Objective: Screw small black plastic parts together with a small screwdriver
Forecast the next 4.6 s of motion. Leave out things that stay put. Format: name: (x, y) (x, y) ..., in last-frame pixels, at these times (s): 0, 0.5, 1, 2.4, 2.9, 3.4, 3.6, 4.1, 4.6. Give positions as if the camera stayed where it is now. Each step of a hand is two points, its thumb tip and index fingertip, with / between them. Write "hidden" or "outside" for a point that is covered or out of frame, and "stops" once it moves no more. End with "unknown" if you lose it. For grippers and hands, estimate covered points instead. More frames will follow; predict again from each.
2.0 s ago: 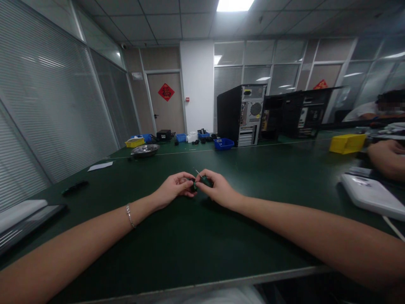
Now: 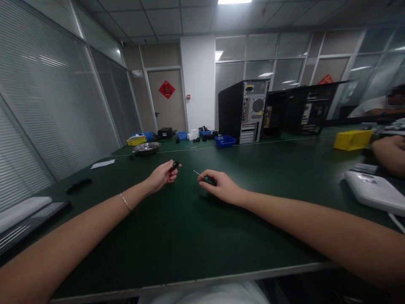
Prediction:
small black plastic part: (175, 165) (188, 177) (190, 178) (190, 180) (190, 174) (188, 172) (192, 174) stops
left hand: (176, 163)/(180, 167) (191, 182)/(195, 177) (190, 176)/(197, 175) (190, 178)/(195, 178) (188, 176)/(191, 173) (190, 178)/(194, 175) (191, 179)/(195, 173) (188, 175)/(195, 171) (190, 178)/(197, 175)

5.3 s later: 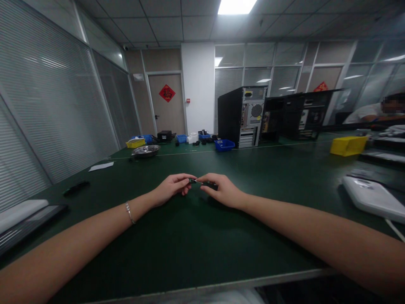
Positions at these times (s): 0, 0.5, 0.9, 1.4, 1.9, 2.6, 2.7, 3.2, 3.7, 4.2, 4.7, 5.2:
small screwdriver: (205, 183) (206, 181) (207, 182) (206, 182) (203, 189) (205, 179) stops
left hand: (189, 181)/(196, 179) (191, 187)/(192, 183) (189, 186)/(188, 181) (192, 192)/(195, 181) (189, 183)/(192, 178) (191, 183)/(195, 179) (192, 184)/(196, 180) (194, 184)/(197, 187) (194, 180)/(195, 184) stops
right hand: (204, 189)/(196, 181) (205, 186)/(198, 180) (205, 186)/(198, 181) (205, 187)/(198, 181) (200, 202)/(198, 192) (204, 187)/(200, 185) (203, 185)/(200, 183) (201, 186)/(198, 184) (201, 182)/(200, 179) stops

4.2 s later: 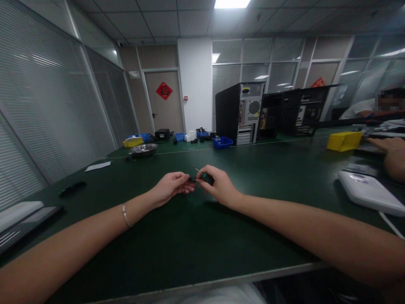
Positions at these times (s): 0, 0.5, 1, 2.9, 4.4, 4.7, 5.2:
small black plastic part: (192, 179) (192, 181) (192, 181) (131, 159) (186, 176) stops
left hand: (190, 176)/(192, 181) (191, 178)/(193, 183) (191, 178)/(193, 183) (135, 158)/(137, 155) (190, 178)/(192, 174) (190, 179)/(192, 174) (188, 176)/(193, 175)
right hand: (200, 182)/(198, 179) (199, 182)/(199, 179) (199, 182)/(198, 179) (197, 191)/(195, 189) (199, 182)/(193, 178) (199, 183)/(192, 179) (198, 183)/(195, 185)

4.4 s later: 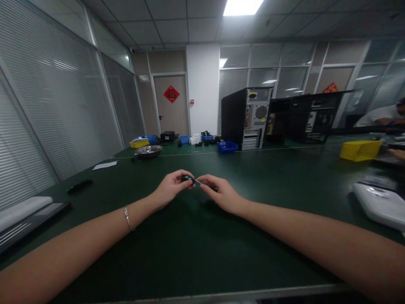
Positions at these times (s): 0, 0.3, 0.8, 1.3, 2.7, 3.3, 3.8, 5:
left hand: (192, 183)/(195, 178) (193, 184)/(195, 179) (191, 181)/(196, 179) (191, 182)/(195, 181) (192, 182)/(196, 182) (188, 175)/(185, 172) (190, 178)/(197, 176) (192, 179)/(196, 179)
right hand: (202, 187)/(196, 182) (202, 188)/(195, 183) (201, 188)/(197, 190) (201, 190)/(198, 192) (201, 192)/(197, 196) (202, 190)/(199, 193) stops

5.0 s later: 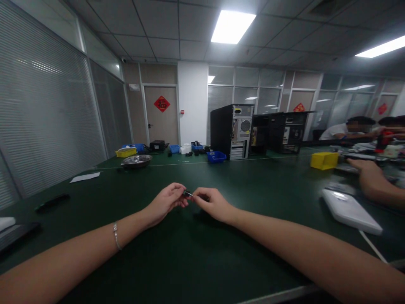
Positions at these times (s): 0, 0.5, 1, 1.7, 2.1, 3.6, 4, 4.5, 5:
small screwdriver: (198, 197) (201, 194) (201, 194) (192, 209) (193, 207) (199, 196) (198, 196) (197, 195) (195, 199)
small black plastic part: (185, 194) (182, 196) (182, 206) (182, 212) (182, 210) (187, 196) stops
left hand: (184, 189)/(188, 190) (182, 193)/(185, 193) (191, 211)/(191, 211) (181, 223)/(188, 210) (179, 219)/(187, 207) (189, 206)/(191, 189) (189, 206)/(191, 189) (189, 205)/(190, 190) (187, 196)/(187, 191)
right hand: (195, 198)/(191, 202) (197, 195)/(194, 198) (197, 195)/(195, 198) (188, 226)/(191, 211) (189, 222)/(189, 211) (194, 198)/(189, 190) (193, 200)/(188, 192) (192, 201)/(188, 193) (192, 203)/(187, 196)

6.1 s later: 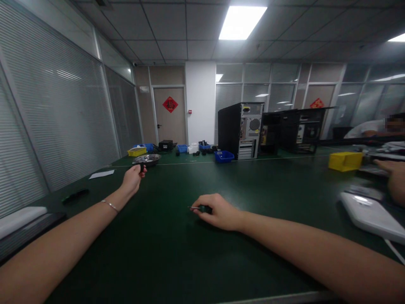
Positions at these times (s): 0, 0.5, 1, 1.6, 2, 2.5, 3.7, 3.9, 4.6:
small screwdriver: (202, 209) (206, 194) (204, 194) (204, 195) stops
small black plastic part: (142, 168) (184, 186) (188, 191) (189, 193) (189, 195) (189, 196) (187, 188) (184, 187) (182, 186)
left hand: (143, 167)/(145, 167) (183, 185)/(189, 184) (188, 196)/(193, 189) (187, 192)/(193, 190) (188, 194)/(193, 193) (188, 196)/(194, 194) (186, 189)/(188, 188) (185, 188)/(186, 187) (183, 184)/(187, 179)
right hand: (199, 214)/(191, 212) (203, 196)/(198, 185) (202, 199)/(195, 191) (202, 200)/(194, 193) (201, 201)/(198, 198) stops

